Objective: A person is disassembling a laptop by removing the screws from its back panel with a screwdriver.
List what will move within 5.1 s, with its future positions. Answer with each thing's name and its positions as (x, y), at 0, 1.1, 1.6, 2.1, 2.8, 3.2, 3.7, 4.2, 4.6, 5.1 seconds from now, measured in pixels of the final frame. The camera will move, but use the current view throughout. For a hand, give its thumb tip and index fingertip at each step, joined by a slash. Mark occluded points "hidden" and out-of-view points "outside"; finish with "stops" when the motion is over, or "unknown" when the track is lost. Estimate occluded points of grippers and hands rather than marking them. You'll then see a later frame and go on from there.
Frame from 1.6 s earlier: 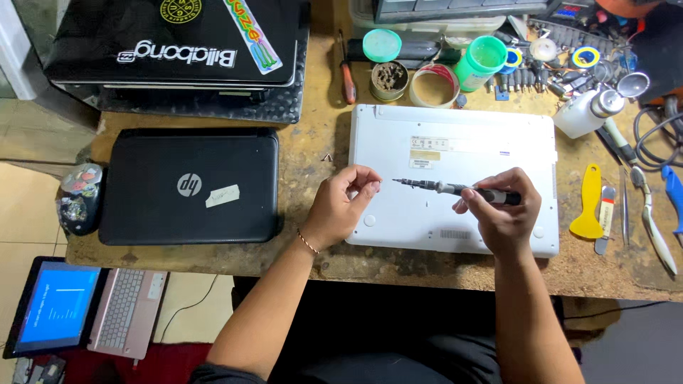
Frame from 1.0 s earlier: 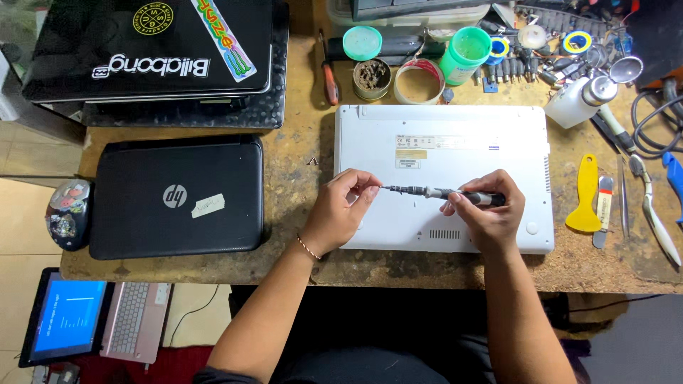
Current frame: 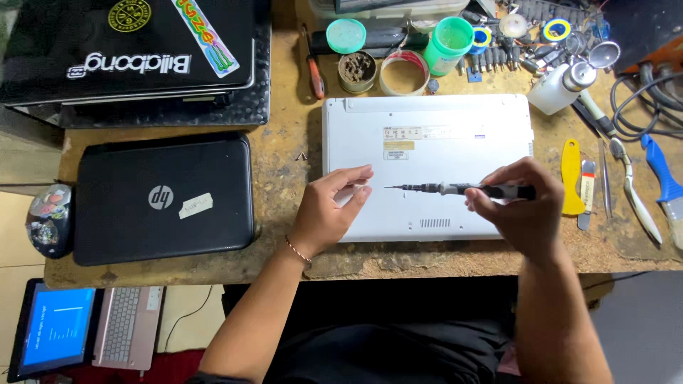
black and silver precision screwdriver: (463, 190) (456, 224) (440, 234) (439, 223) (431, 225) (425, 229) (440, 220) (437, 221) (435, 225) (443, 216)
tiny metal screw: (387, 187) (409, 230) (407, 236) hidden hidden hidden hidden hidden hidden hidden
left hand: (368, 192)/(372, 172) (397, 242)/(403, 234) (411, 245)/(430, 183) (411, 233)/(427, 155) (436, 240)/(438, 154) (429, 235)/(445, 163) (428, 228)/(447, 172) (423, 230)/(440, 155) (428, 236)/(445, 170) (431, 233)/(432, 170)
right hand: (465, 192)/(488, 186) (455, 233)/(470, 221) (423, 238)/(466, 233) (433, 233)/(451, 215) (422, 237)/(441, 206) (423, 222)/(442, 212) (421, 233)/(454, 209) (435, 231)/(457, 220) (429, 228)/(448, 205) (422, 238)/(441, 179)

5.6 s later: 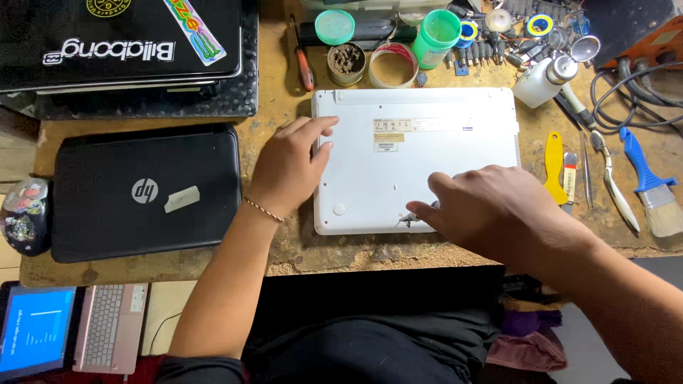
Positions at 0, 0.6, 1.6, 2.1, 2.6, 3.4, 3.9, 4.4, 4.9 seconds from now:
black and silver precision screwdriver: (432, 208) (430, 212) (426, 213) (420, 218) (461, 174) (445, 178) (446, 180) (446, 181) (445, 173)
tiny metal screw: hidden hidden (392, 179) (399, 183) (381, 176) (382, 174) (383, 179) (385, 179) (374, 172)
left hand: (327, 146)/(336, 121) (272, 144)/(285, 145) (390, 183)/(393, 181) (397, 187)/(401, 184) (378, 182)/(380, 173) (379, 177)/(381, 170) (381, 181)/(383, 175) (381, 183)/(382, 175) (376, 177)/(378, 150)
right hand: (414, 208)/(461, 209) (416, 236)/(436, 203) (407, 219)/(443, 207) (407, 226)/(429, 207) (466, 185)/(476, 172) (461, 180)/(459, 174) (465, 184)/(462, 177) (465, 184)/(462, 176) (463, 179)/(461, 171)

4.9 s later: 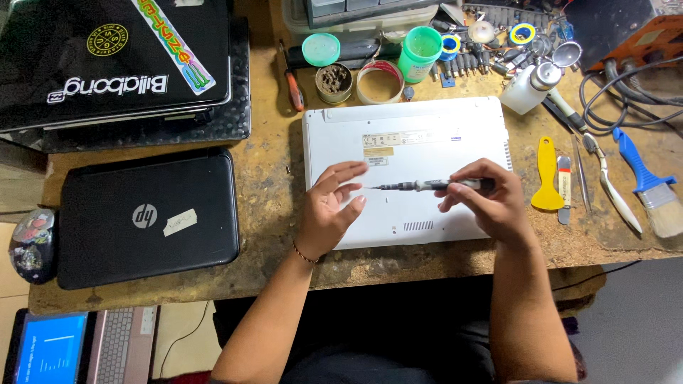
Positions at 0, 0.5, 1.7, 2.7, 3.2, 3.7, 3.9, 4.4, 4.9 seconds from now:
black and silver precision screwdriver: (434, 186) (500, 215) (486, 221) (478, 218) (486, 213) (474, 217) (486, 213) (480, 216) (476, 221)
tiny metal screw: (365, 188) (444, 222) (445, 229) hidden hidden hidden hidden hidden (443, 229)
left hand: (365, 193)/(366, 167) (431, 231)/(435, 223) (433, 234)/(438, 225) (477, 223)/(491, 163) (478, 227)/(480, 147) (470, 232)/(491, 155) (475, 228)/(485, 162) (460, 237)/(481, 173) (308, 159)/(311, 160)
right hand: (452, 191)/(449, 183) (505, 215)/(519, 210) (488, 224)/(497, 217) (471, 234)/(478, 205) (463, 227)/(499, 202) (488, 224)/(485, 209) (465, 217)/(491, 191) (470, 226)/(500, 205) (477, 226)/(515, 217)

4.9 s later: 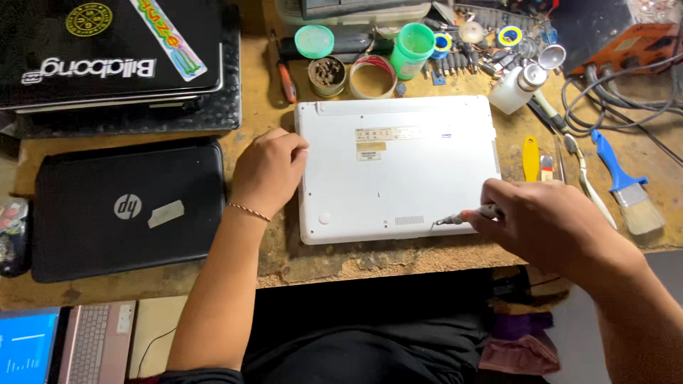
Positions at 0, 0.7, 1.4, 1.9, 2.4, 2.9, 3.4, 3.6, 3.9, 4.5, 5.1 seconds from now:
black and silver precision screwdriver: (467, 215) (427, 144) (423, 159) (423, 161) (422, 163) (437, 164) (575, 203) (577, 216) (574, 219) (570, 218) (561, 218)
tiny metal screw: hidden (310, 156) (365, 155) (366, 160) (366, 165) (368, 162) (509, 198) (523, 211) (523, 216) stops
left hand: (302, 151)/(305, 153) (307, 158)/(309, 158) (364, 164)/(363, 153) (364, 167)/(365, 158) (362, 173)/(364, 164) (373, 177)/(373, 144) (455, 227)/(461, 206) (474, 240)/(487, 217) (480, 235)/(496, 219) (482, 233)/(500, 220) (479, 236)/(497, 212)
right hand: (468, 221)/(505, 213) (434, 142)/(443, 141) (427, 157)/(436, 155) (430, 159)/(436, 157) (429, 160)/(435, 159) (439, 160)/(451, 160) (568, 206)/(591, 211) (573, 218)/(595, 220) (571, 222)/(594, 220) (568, 220)/(590, 218) (559, 217)/(579, 216)

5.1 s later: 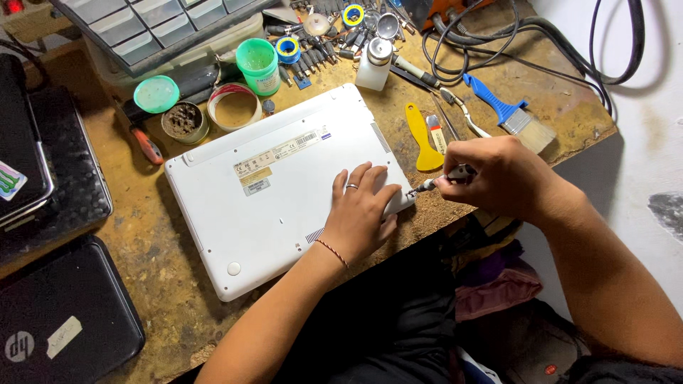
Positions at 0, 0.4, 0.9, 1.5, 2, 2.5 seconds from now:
black and silver precision screwdriver: (441, 181) (422, 187) (415, 188) (414, 185) (425, 178) (426, 182)
left hand: (392, 219)/(397, 191) (440, 200)/(427, 140) (440, 202)/(425, 118) (411, 192)/(421, 117) (427, 191)/(427, 128) (405, 220)/(415, 164)
right hand: (440, 181)/(454, 174) (415, 182)/(451, 168) (408, 177)/(433, 157) (425, 171)/(432, 138) (407, 177)/(428, 145) (423, 190)/(427, 167)

